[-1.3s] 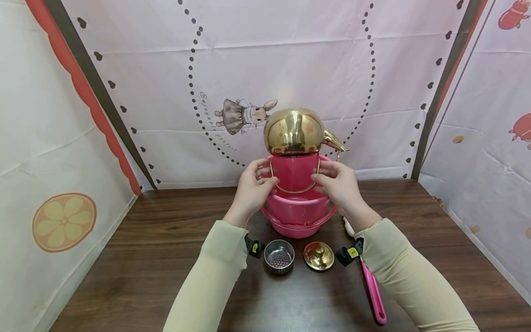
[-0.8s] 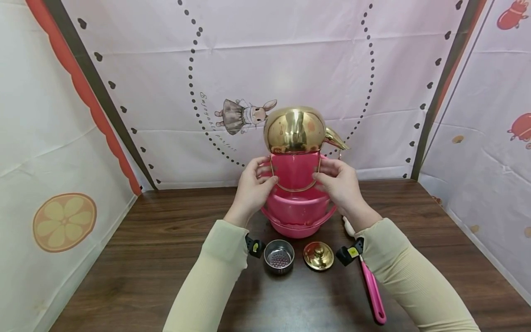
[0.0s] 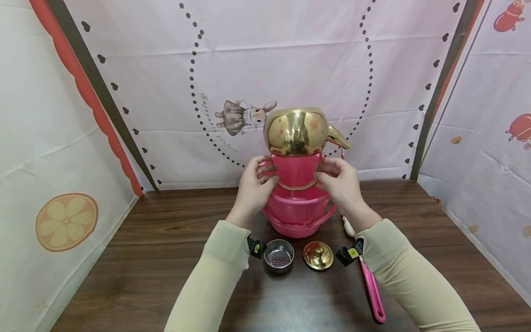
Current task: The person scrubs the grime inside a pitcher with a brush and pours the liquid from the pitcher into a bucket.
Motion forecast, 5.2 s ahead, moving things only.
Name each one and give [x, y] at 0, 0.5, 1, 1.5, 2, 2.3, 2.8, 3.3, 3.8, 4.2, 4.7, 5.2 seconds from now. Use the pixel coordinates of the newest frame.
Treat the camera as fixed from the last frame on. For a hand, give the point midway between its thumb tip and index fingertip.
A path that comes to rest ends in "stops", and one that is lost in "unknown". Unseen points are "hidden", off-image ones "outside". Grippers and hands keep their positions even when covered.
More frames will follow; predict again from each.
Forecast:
gold metal teapot: [296, 133] [298, 132] [300, 131] [300, 132] [299, 131] [299, 131] [296, 131] [294, 136] [293, 144] [292, 149] [292, 161] [294, 164]
left hand: [264, 167] [264, 165] [266, 164] [265, 166] [266, 165] [264, 164] [263, 165] [263, 164] [261, 161] [259, 161] [262, 153] [263, 146]
right hand: [305, 167] [307, 165] [308, 165] [308, 166] [309, 163] [308, 163] [307, 163] [307, 161] [309, 158] [312, 160] [306, 154] [302, 146]

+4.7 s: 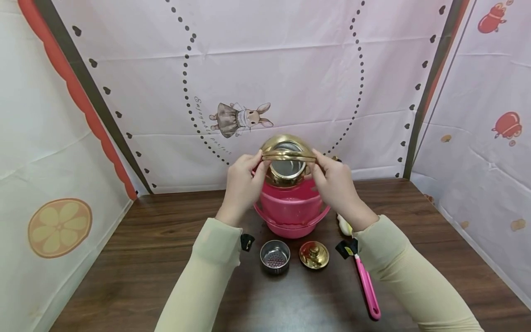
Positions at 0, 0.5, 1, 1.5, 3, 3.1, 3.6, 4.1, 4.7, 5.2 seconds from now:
gold metal teapot: [286, 161] [288, 165] [281, 165] [265, 167] [214, 187] [212, 190] [208, 198] [208, 209] [208, 222] [210, 230]
left hand: [256, 154] [257, 148] [248, 144] [229, 144] [176, 161] [174, 164] [170, 174] [172, 185] [173, 196] [175, 207]
right hand: [299, 155] [296, 146] [293, 142] [279, 142] [226, 163] [224, 164] [217, 174] [216, 185] [213, 199] [214, 207]

